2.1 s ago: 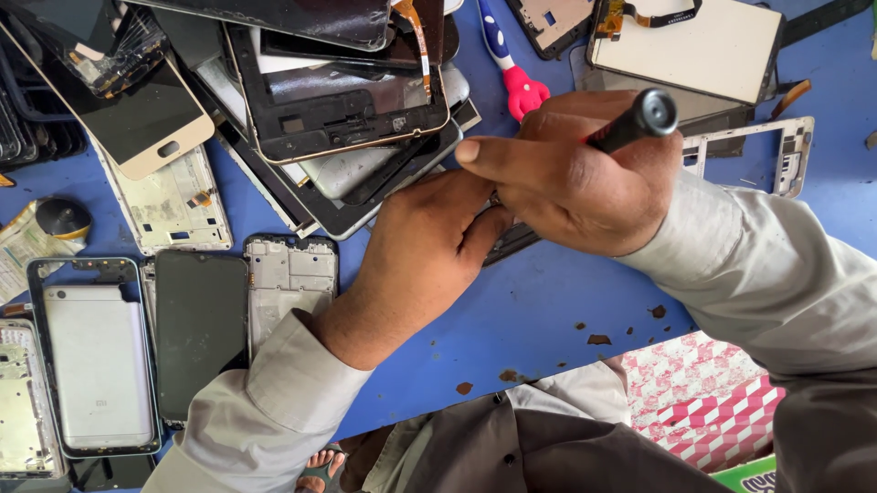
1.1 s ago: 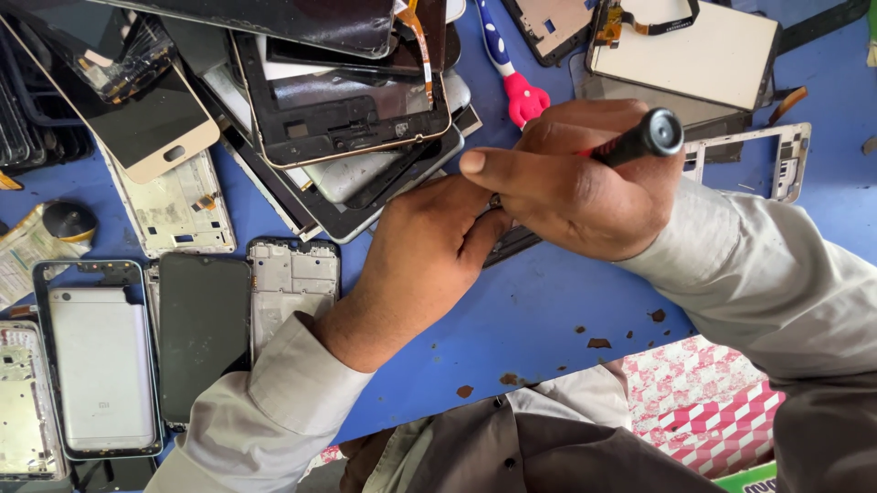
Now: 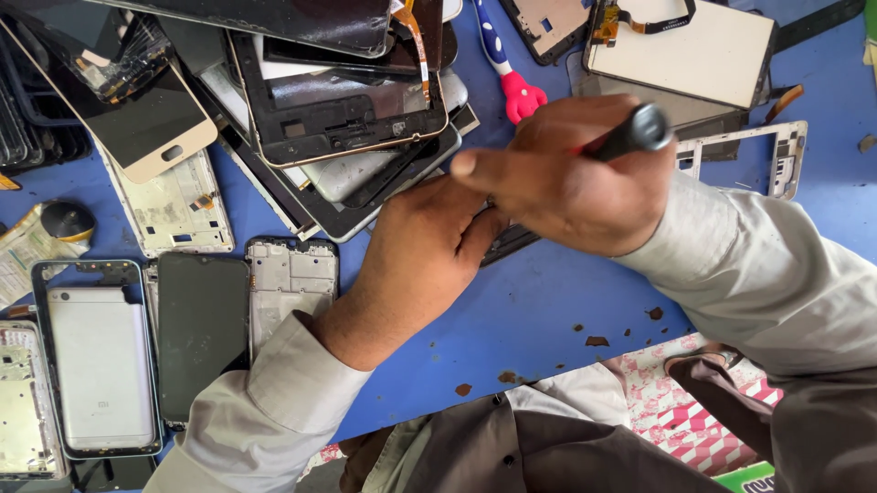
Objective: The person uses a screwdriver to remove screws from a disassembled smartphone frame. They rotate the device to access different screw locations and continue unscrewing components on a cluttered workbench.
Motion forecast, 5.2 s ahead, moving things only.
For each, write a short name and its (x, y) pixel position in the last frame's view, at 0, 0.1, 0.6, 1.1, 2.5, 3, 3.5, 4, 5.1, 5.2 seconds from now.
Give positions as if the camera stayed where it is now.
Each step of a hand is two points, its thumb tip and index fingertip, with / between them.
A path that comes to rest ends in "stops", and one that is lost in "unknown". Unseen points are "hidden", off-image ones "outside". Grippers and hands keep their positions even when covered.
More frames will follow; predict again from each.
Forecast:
black and red screwdriver: (617, 141) (619, 148) (596, 133) (634, 131) (639, 128) (628, 139) (624, 121) (638, 63) (616, 86) (631, 78)
right hand: (488, 158)/(462, 154) (491, 162)/(462, 157) (486, 166)/(460, 146) (492, 147)/(471, 131) (516, 126)/(485, 125) (490, 150)/(478, 138) (502, 140)/(477, 126) (498, 110)/(490, 99) (502, 125)/(483, 116) (509, 111)/(491, 109)

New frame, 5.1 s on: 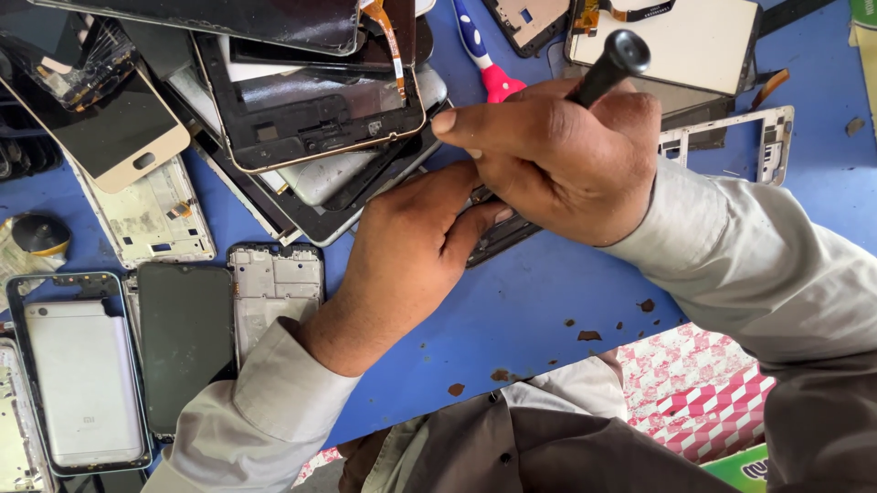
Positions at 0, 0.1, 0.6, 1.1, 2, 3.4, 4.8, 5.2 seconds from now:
black and red screwdriver: (598, 79) (612, 70) (611, 95) (607, 95) (608, 100) (597, 96) (585, 100) (569, 114)
left hand: (504, 211)/(487, 187) (503, 211)/(488, 181) (502, 210)/(483, 193) (502, 211)/(486, 185) (503, 210)/(481, 192) (502, 211)/(480, 193) (495, 212)/(472, 203) (488, 211)/(476, 199)
right hand: (484, 122)/(461, 114) (490, 108)/(469, 108) (487, 126)/(463, 114) (491, 121)/(469, 114) (488, 133)/(464, 126) (487, 130)/(454, 119) (476, 145)/(444, 128) (468, 150)/(437, 136)

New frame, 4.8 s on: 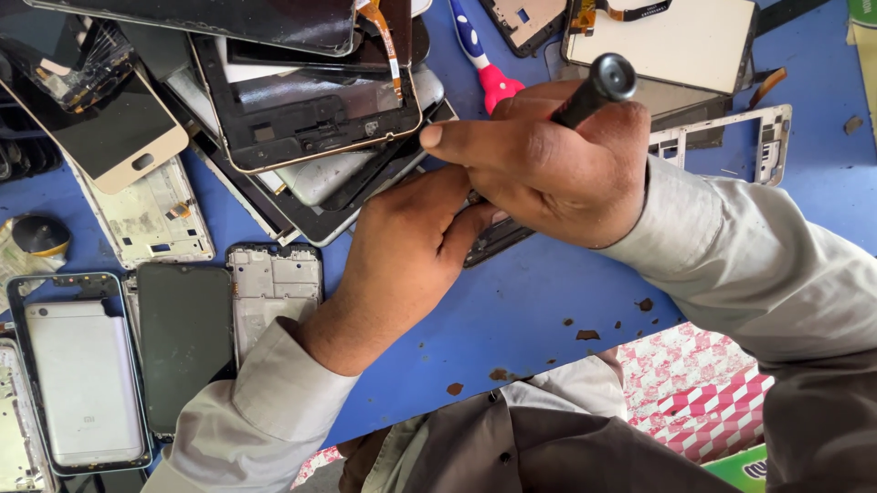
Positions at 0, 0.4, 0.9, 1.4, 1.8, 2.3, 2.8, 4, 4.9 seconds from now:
black and red screwdriver: (582, 100) (567, 115) (589, 124) (600, 107) (587, 92) (597, 102) (605, 98) (586, 99) (606, 112)
right hand: (474, 145)/(442, 129) (466, 150)/(435, 137) (480, 144)/(450, 142) (474, 139)/(448, 129) (485, 134)/(456, 122) (477, 145)/(450, 126) (486, 129)/(457, 120) (471, 146)/(445, 132) (478, 134)/(451, 127)

